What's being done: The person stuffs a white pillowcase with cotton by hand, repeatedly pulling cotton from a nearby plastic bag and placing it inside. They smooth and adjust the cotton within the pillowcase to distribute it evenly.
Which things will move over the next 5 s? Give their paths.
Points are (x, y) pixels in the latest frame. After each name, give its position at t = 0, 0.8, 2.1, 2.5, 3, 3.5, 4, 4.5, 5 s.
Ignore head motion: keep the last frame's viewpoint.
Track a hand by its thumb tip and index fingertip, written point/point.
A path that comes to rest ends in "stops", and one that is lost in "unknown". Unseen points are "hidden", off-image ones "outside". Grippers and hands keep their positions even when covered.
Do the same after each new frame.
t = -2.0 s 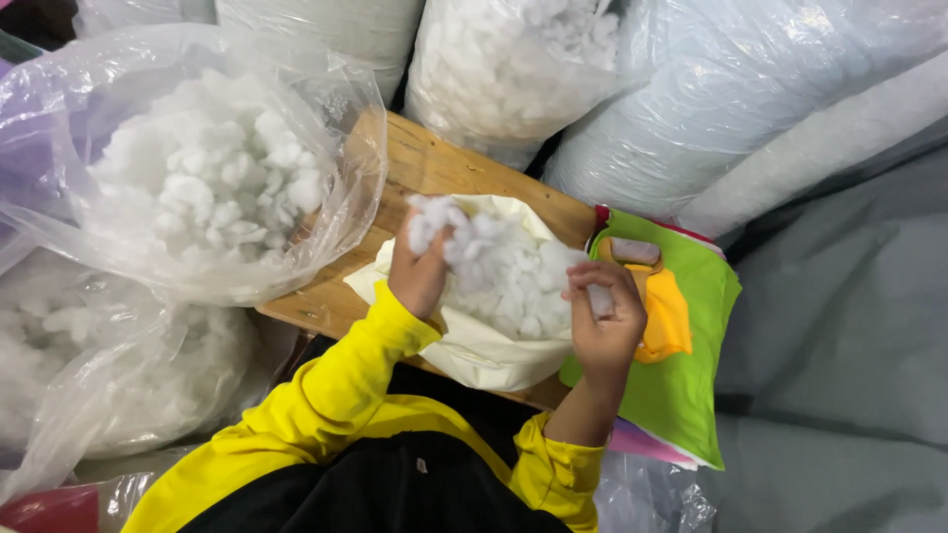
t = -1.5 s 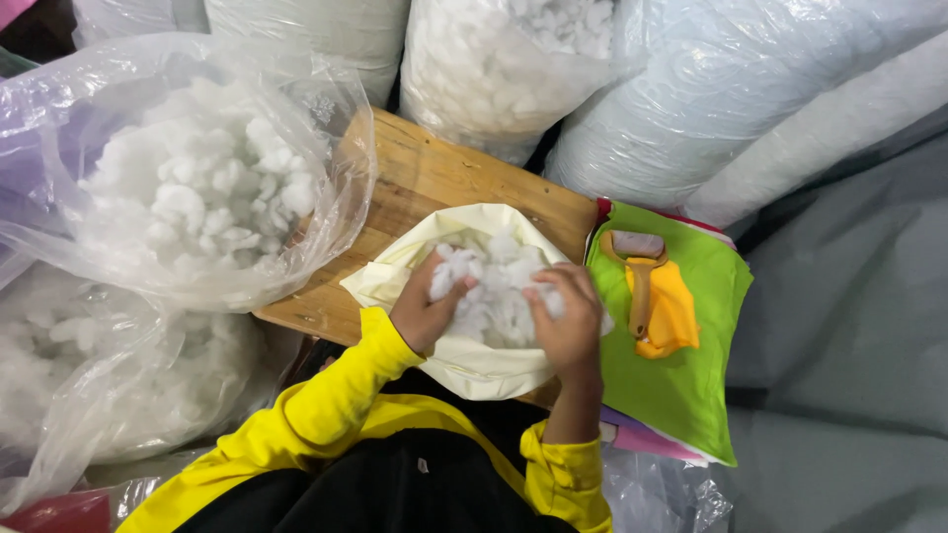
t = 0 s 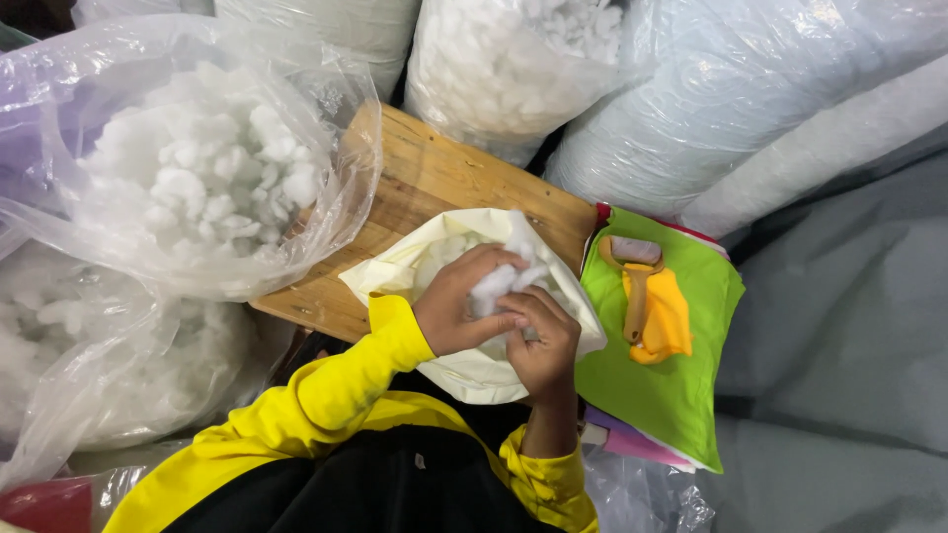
handful of white cotton: (501, 284) (468, 275) (494, 285) hidden hidden hidden hidden hidden hidden
left hand: (520, 317)/(521, 268) (457, 266)/(453, 245) (467, 260)/(466, 211) (484, 301)/(497, 270) (453, 340)/(478, 284) (460, 314)/(488, 259) (446, 302)/(454, 268) (441, 254)/(446, 239) (348, 261)/(348, 236)
right hand: (510, 305)/(496, 305) (501, 330)/(492, 317) (539, 297)/(538, 266) (506, 299)/(501, 264) (501, 344)/(504, 302) (499, 316)/(491, 272) (539, 312)/(573, 282) (495, 294)/(510, 259) (475, 291)/(489, 267)

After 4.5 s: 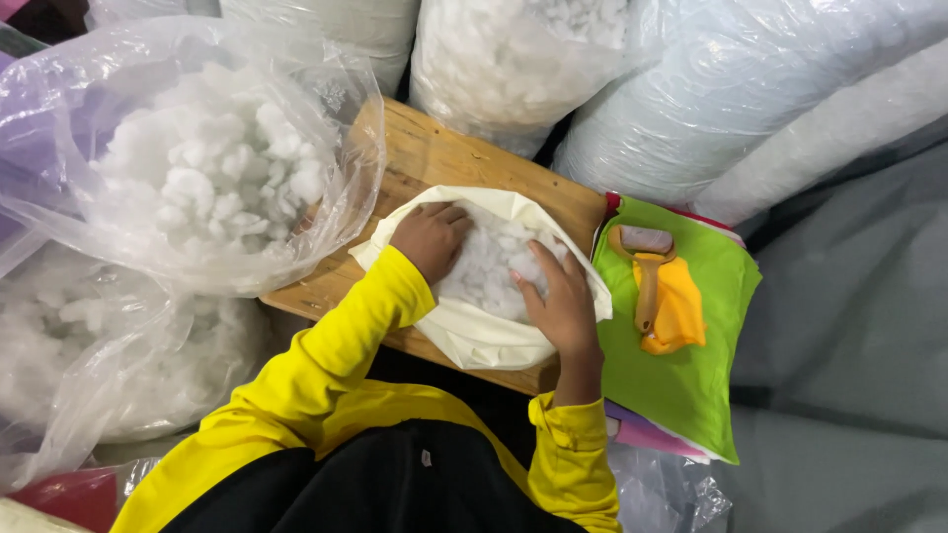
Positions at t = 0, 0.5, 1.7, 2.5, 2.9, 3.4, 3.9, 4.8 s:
handful of white cotton: hidden hidden (285, 195) (458, 187) (527, 263) (523, 283) (531, 290) (532, 280)
small clump of white cotton: hidden hidden hidden (308, 193) (308, 193) (323, 245) (199, 180) (240, 194)
left hand: (461, 240)/(466, 225) (372, 244)/(372, 219) (302, 260)/(247, 168) (456, 213)/(459, 136) (443, 309)/(447, 260) (355, 276)/(366, 250) (281, 232)/(247, 161) (496, 276)/(534, 234)
right hand: (516, 279)/(531, 244) (498, 274)/(512, 250) (288, 212)/(282, 204) (444, 200)/(466, 199) (530, 281)/(534, 273) (520, 296)/(524, 291) (537, 300)/(536, 301) (522, 302)/(545, 260)

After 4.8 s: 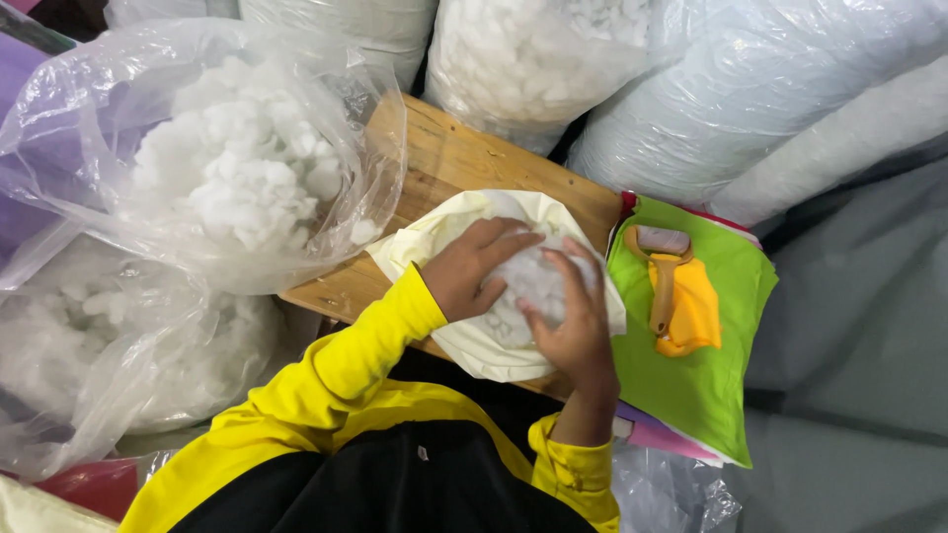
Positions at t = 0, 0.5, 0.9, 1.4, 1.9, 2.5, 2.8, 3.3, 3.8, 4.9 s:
cream-white pillowcase: (501, 284) (501, 284) (501, 284) (501, 284) (501, 284) (501, 284) (501, 284) (499, 291) (527, 276) (530, 247)
handful of white cotton: (536, 278) (528, 266) (524, 268) (525, 280) (517, 266) (508, 294) hidden hidden hidden hidden
left hand: (500, 275)/(537, 234) (479, 274)/(511, 231) (493, 274)/(505, 257) (502, 258)/(515, 251) (503, 268)/(523, 245) (490, 287)/(514, 261) (379, 243)/(381, 226) (380, 229)/(435, 244) (399, 174)/(444, 176) (417, 175)/(425, 145)
right hand: (526, 301)/(549, 259) (549, 270)/(554, 249) (531, 294)/(542, 267) (567, 270)/(552, 267) (503, 278)/(513, 251) (523, 294)/(534, 260) (666, 318)/(660, 303) (611, 309)/(611, 292) (697, 293)/(706, 273) (737, 298)/(727, 268)

